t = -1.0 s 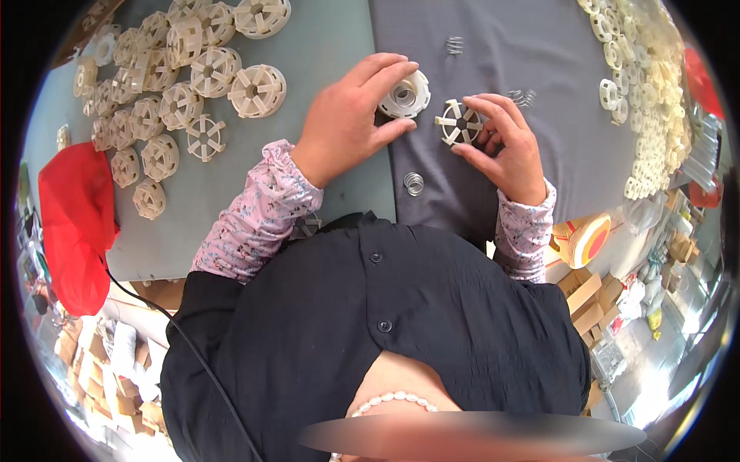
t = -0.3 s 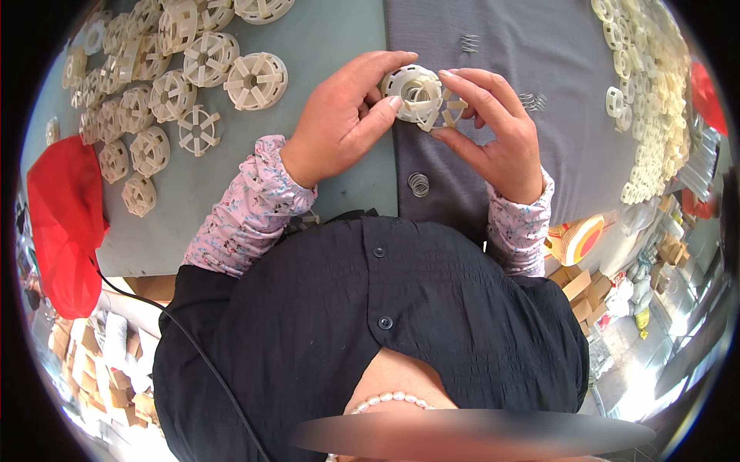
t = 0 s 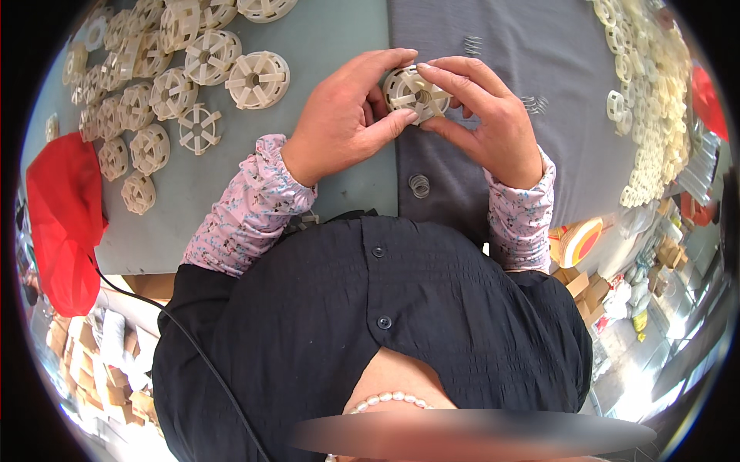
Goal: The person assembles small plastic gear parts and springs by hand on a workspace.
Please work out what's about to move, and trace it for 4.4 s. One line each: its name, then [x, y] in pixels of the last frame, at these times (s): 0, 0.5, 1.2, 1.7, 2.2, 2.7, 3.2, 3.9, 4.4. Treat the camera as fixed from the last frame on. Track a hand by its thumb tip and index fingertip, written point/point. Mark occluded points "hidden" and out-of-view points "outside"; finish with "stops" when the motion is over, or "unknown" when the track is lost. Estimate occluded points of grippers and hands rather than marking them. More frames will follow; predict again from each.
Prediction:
white round slotted plastic base: [413, 92] [413, 95] [405, 82] [396, 81] [392, 78] [390, 78] [242, 145] [169, 149] [169, 149]
cream spoked plastic cap: [421, 94] [415, 95] [405, 80] [397, 80] [392, 78] [390, 77] [242, 148] [167, 149] [167, 149]
metal coil spring: [420, 185] [420, 185] [420, 185] [420, 185] [420, 185] [420, 185] [437, 160] [490, 92] hidden
cream spoked plastic cap: [305, 221] [305, 221] [305, 221] [305, 221] [305, 221] [305, 221] [305, 221] [421, 113] [483, 75]
left hand: [401, 113]/[411, 55] [401, 110]/[410, 52] [403, 111]/[409, 33] [397, 111]/[401, 34] [379, 97]/[402, 34] [381, 96]/[399, 33] [238, 163]/[221, 104] [338, 95]/[333, 47] outside
right hand: [429, 122]/[422, 69] [414, 127]/[421, 64] [411, 82]/[411, 47] [425, 67]/[413, 44] [406, 84]/[406, 44] [401, 87]/[404, 44] [440, 169]/[437, 149] [411, 125]/[415, 85] [458, 85]/[471, 58]

